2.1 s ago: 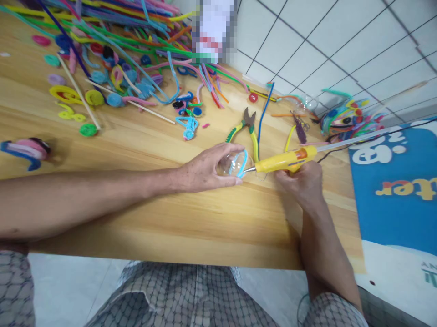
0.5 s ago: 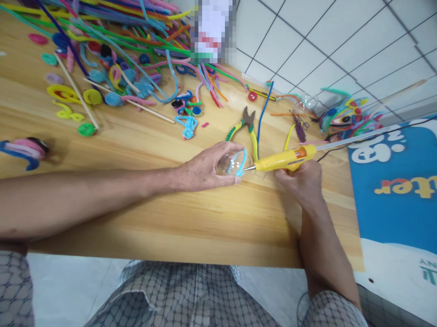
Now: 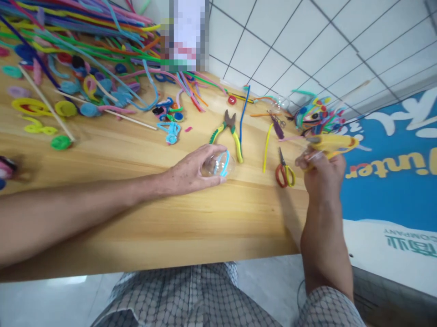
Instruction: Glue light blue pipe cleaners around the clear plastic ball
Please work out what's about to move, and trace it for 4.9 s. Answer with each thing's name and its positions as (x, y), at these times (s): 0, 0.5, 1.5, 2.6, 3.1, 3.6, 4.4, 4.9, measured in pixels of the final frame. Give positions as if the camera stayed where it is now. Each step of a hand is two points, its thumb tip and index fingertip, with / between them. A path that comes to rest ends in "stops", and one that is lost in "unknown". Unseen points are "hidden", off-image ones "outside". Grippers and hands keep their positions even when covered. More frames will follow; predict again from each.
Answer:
yellow hot glue gun: (333, 145) (318, 161) stops
small silver metal scissors: (279, 121) (279, 121) (279, 121) (279, 121) (279, 121) (288, 114) (246, 174) (241, 181)
right hand: (307, 152)/(306, 156) (309, 162)/(309, 163) (270, 140)/(270, 140) (247, 150)/(245, 145) (286, 122)/(280, 122) (287, 124)/(286, 126) (241, 176)/(239, 175) (237, 180)/(233, 181)

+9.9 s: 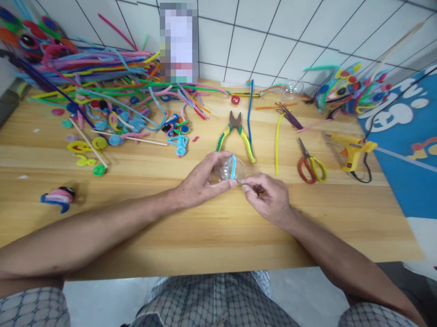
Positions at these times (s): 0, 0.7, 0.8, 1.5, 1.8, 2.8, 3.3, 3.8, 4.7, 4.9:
small silver metal scissors: (251, 186) (251, 187) (251, 186) (250, 188) (254, 183) (256, 187) (256, 187) (265, 180) (251, 179) (251, 179)
left hand: (236, 184)/(235, 157) (236, 184)/(234, 158) (236, 184)/(234, 158) (234, 185)/(235, 158) (232, 184)/(234, 158) (234, 183)/(227, 157) (236, 180)/(227, 155) (240, 174)/(234, 151) (239, 180)/(241, 153) (239, 180)/(240, 153)
right hand: (246, 184)/(242, 186) (245, 184)/(242, 185) (245, 184)/(242, 185) (246, 186)/(244, 187) (250, 184)/(244, 181) (245, 189)/(241, 184) (246, 185)/(242, 181) (252, 179)/(250, 178) (247, 181)/(244, 182) (247, 180)/(242, 180)

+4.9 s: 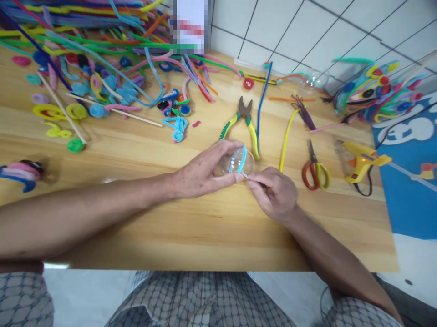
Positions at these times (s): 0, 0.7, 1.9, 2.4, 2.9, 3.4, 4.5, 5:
yellow hot glue gun: (365, 159) (365, 159) (365, 159) (365, 158) (389, 139) (312, 158) (297, 162) (295, 158)
small silver metal scissors: (255, 181) (256, 185) (300, 182) (297, 193) stops
right hand: (249, 180)/(243, 179) (247, 179)/(243, 181) (296, 175)/(295, 174) (352, 159)/(355, 160) (340, 143)/(351, 145) (289, 163)/(293, 151) (288, 167)/(286, 156) (285, 163)/(286, 148)

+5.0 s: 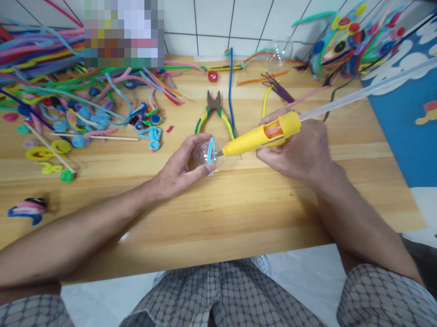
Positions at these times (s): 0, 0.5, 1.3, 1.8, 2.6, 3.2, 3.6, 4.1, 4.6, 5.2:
right hand: (259, 143)/(256, 128) (260, 144)/(258, 129) (261, 145)/(261, 132) (261, 148)/(259, 138) stops

